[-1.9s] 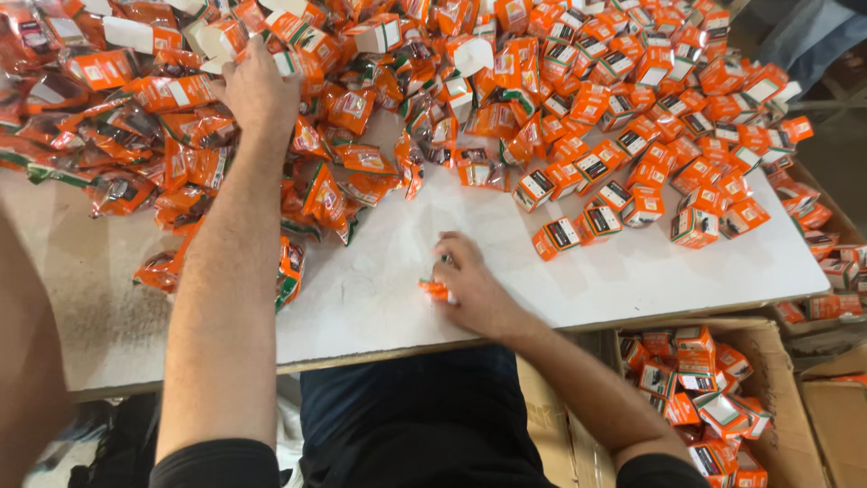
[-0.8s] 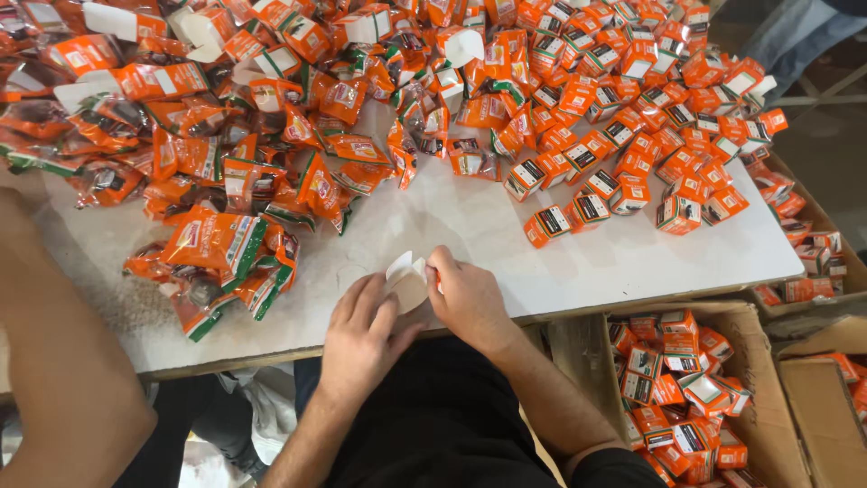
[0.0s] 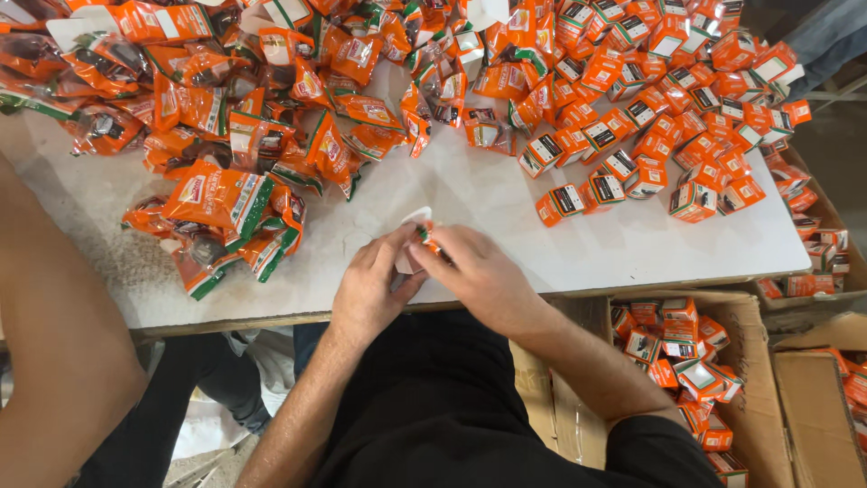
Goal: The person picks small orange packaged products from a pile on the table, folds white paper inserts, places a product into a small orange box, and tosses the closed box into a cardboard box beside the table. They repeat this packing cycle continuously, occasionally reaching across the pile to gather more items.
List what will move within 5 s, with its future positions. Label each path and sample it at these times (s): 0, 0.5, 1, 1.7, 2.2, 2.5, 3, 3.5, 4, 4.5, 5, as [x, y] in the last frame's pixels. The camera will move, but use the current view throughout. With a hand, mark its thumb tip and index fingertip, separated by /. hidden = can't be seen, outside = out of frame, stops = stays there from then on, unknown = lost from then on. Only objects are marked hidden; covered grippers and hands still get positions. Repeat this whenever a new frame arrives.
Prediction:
small orange carton: [412, 244] [428, 246] [421, 245] [425, 259] [425, 259] [427, 262] [427, 265] [483, 226] [533, 190] stops
small orange carton: [467, 52] [467, 52] [467, 52] [467, 52] [467, 52] [467, 52] [467, 52] [467, 52] [471, 47] [440, 152] [403, 274]
orange plastic product packet: [433, 245] [422, 260] [420, 250] hidden hidden hidden hidden hidden hidden hidden hidden
orange plastic product packet: [488, 131] [488, 131] [488, 131] [488, 131] [488, 131] [488, 131] [488, 131] [487, 132] [459, 250] [452, 259] [444, 268]
left hand: [424, 276]/[413, 227] [420, 278]/[411, 240] [422, 276]/[419, 255] [421, 281]/[404, 256] [420, 282]/[421, 262] [418, 284]/[415, 268] [418, 297]/[420, 273] [427, 297]/[412, 257] [498, 103]/[491, 71] [448, 134]/[430, 117] [381, 302]/[390, 277]
right hand: [447, 275]/[425, 251] [424, 274]/[426, 252] [443, 273]/[433, 244] [428, 271]/[422, 249] [430, 276]/[429, 258] [429, 284]/[429, 269] [431, 290]/[428, 279] [493, 165]/[503, 130] [451, 289]/[453, 248] [464, 278]/[489, 278] [420, 259]/[419, 242]

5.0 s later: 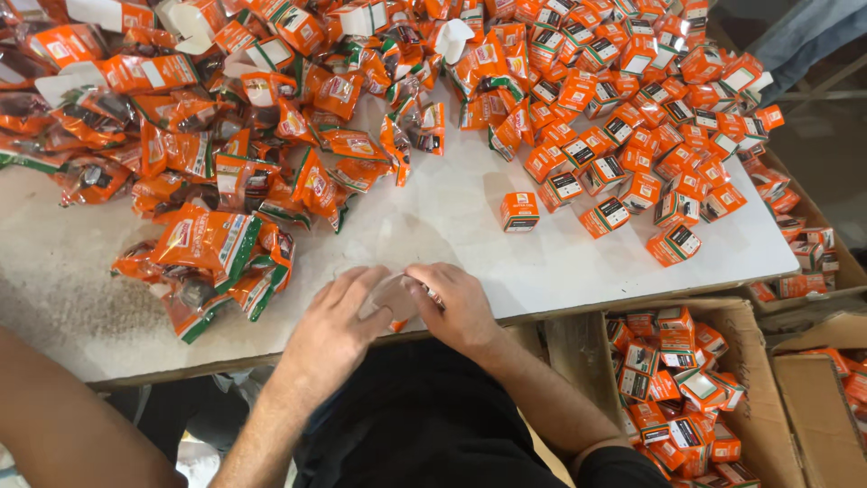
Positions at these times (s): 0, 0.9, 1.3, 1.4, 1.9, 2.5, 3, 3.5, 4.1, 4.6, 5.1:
small orange carton: [394, 304] [394, 284] [393, 280] [395, 281] [397, 287] [392, 293] [396, 296] [394, 297] [418, 282] [528, 183] [528, 183]
orange plastic product packet: [433, 296] [432, 287] [394, 287] [395, 287] [399, 295] hidden hidden hidden hidden hidden hidden
orange plastic product packet: [428, 129] [428, 129] [428, 129] [428, 129] [428, 129] [428, 129] [428, 129] [428, 129] [428, 129] [406, 123] [456, 265]
left hand: [373, 332]/[381, 307] [401, 313]/[384, 269] [402, 314]/[385, 275] [403, 315]/[382, 275] [402, 313]/[398, 288] [407, 308]/[388, 304] [404, 312]/[375, 288] [407, 314]/[376, 289] [393, 330]/[399, 298] [397, 324]/[384, 291] [414, 29]/[392, 1]
right hand: [410, 287]/[409, 269] [449, 307]/[448, 279] [410, 289]/[400, 271] [414, 285]/[405, 272] [424, 288]/[407, 265] [413, 302]/[403, 292] [408, 315]/[397, 291] [405, 309]/[397, 283] [424, 306]/[427, 283] [412, 144]/[399, 113] [459, 281]/[453, 271]

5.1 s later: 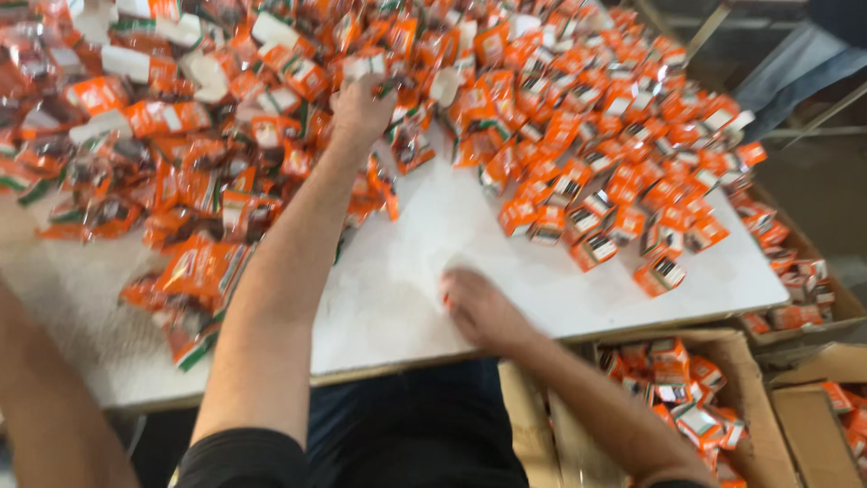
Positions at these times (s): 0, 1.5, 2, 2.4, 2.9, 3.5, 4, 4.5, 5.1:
small orange carton: [366, 66] [398, 319] [399, 314] [400, 307] [392, 304] [410, 315] [415, 319] [409, 314] [410, 321]
orange plastic product packet: [447, 294] hidden hidden [448, 318] [392, 313] [407, 321] [406, 326] [402, 320] hidden
left hand: [408, 79]/[388, 55] [376, 357]/[388, 330] [403, 336]/[387, 315] [399, 336]/[388, 291] [399, 345]/[391, 299] [407, 353]/[399, 311] [403, 348]/[396, 313] [409, 344]/[400, 322] [399, 343]/[376, 317]
right hand: [452, 311]/[445, 300] [414, 310]/[407, 282] [414, 300]/[415, 297] [454, 333]/[461, 283] [419, 339]/[392, 322] [416, 334]/[409, 317] [412, 333]/[409, 309] [425, 341]/[414, 316] [412, 334]/[405, 307]

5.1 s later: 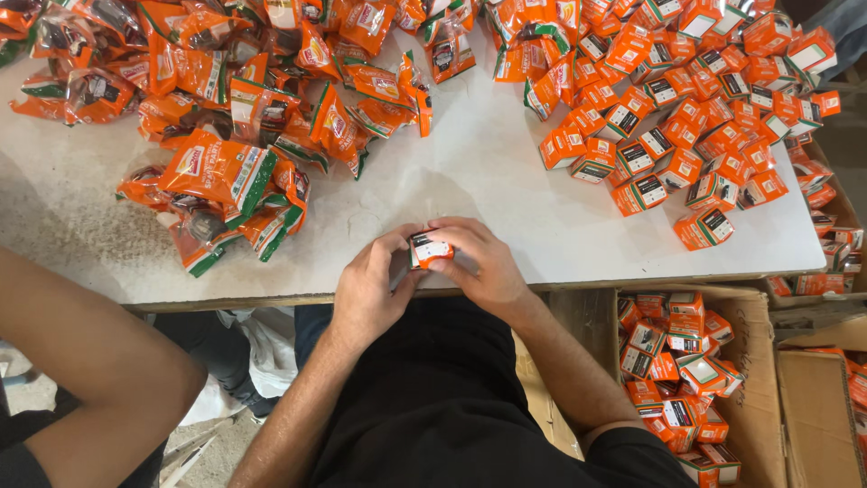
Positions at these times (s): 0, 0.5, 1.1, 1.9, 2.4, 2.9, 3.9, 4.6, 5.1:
small orange carton: [431, 249] [427, 246] [504, 82] stops
small orange carton: hidden hidden hidden hidden hidden hidden [433, 255] [427, 243] [417, 233]
small orange carton: hidden hidden hidden outside [419, 159] [400, 199] [391, 175] stops
small orange carton: hidden hidden hidden hidden [466, 183] [489, 178] stops
orange plastic product packet: [416, 94] [416, 94] [410, 97] [430, 161] hidden hidden [468, 255] [466, 240] [452, 245]
left hand: [421, 271]/[401, 242] [418, 274]/[416, 268] [404, 167]/[406, 128] outside [403, 212]/[436, 171] [382, 226]/[367, 179] [389, 290]/[414, 253] [384, 274]/[399, 246] [413, 268]/[407, 222]
right hand: [435, 264]/[431, 235] [444, 270]/[426, 254] [407, 135]/[403, 83] [426, 172]/[413, 150] [471, 215]/[460, 207] [458, 230]/[452, 207] [448, 257]/[434, 233] [445, 244]/[438, 215] [439, 270]/[457, 231]

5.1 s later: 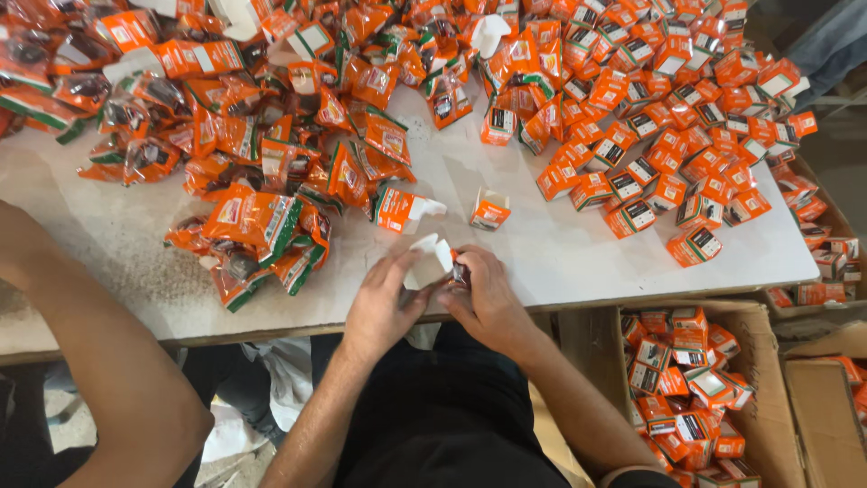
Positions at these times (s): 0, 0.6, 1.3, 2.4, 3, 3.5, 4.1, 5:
small orange carton: [427, 263] [424, 260] [430, 265] [428, 279] [428, 273] [571, 203] stops
small orange carton: [401, 210] [401, 210] [401, 210] [401, 210] [401, 210] [401, 210] [424, 228] [427, 287]
orange plastic product packet: [459, 272] [428, 278] [430, 269] hidden hidden hidden hidden hidden
orange plastic product packet: [299, 264] [299, 264] [299, 264] [299, 264] [299, 264] [297, 249] [423, 273] [457, 269]
left hand: [425, 295]/[417, 254] [422, 299]/[418, 254] [427, 298]/[413, 264] [420, 297]/[406, 272] [422, 303]/[424, 286] [297, 269]/[292, 257] [398, 251]/[424, 219] [398, 305]/[400, 292]
right hand: [449, 296]/[463, 260] [438, 298]/[426, 257] [430, 282]/[432, 256] [433, 296]/[427, 271] [446, 299]/[431, 280] [506, 254]/[504, 233] [425, 312]/[423, 271] [442, 264]/[449, 247]

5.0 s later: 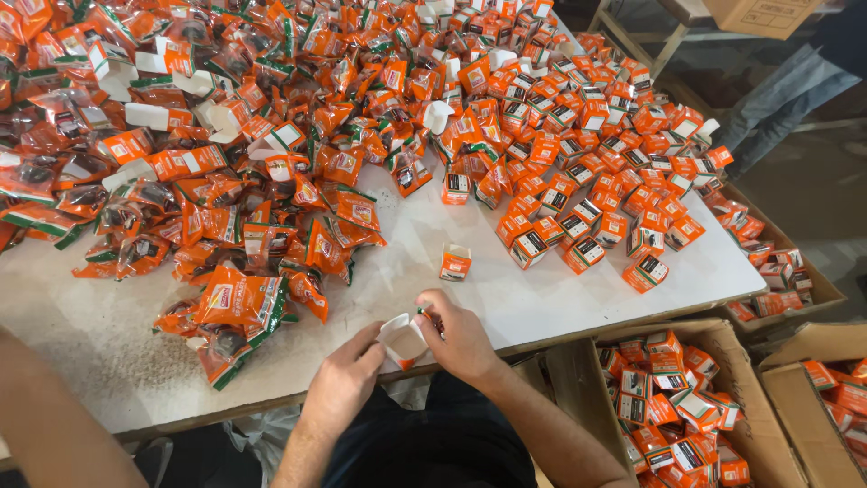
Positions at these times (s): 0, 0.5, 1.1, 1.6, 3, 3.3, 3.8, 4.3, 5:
small orange carton: [404, 340] [408, 330] [399, 328] [406, 325] [406, 328] [429, 321] [515, 267] stops
small orange carton: [455, 263] [455, 263] [455, 263] [455, 263] [455, 263] [455, 263] [455, 263] [455, 263] [390, 325]
orange plastic product packet: [432, 320] [453, 319] [402, 332] [407, 333] hidden hidden hidden hidden hidden
orange plastic product packet: [241, 300] [241, 300] [241, 300] [241, 300] [241, 300] [241, 300] [245, 281] [423, 330] [455, 338]
left hand: [380, 362]/[381, 349] [410, 353]/[395, 323] [407, 357]/[394, 312] [410, 359]/[393, 325] [405, 356]/[402, 339] [395, 356]/[394, 336] [253, 289]/[249, 282] [401, 292]/[413, 269] [396, 351]/[375, 325]
right hand: [417, 317]/[423, 300] [446, 300]/[449, 310] [401, 346]/[401, 326] [405, 349]/[412, 327] [411, 347]/[406, 327] [447, 341]/[438, 325] [468, 321]/[466, 301] [420, 340]/[417, 303] [453, 379]/[450, 347]

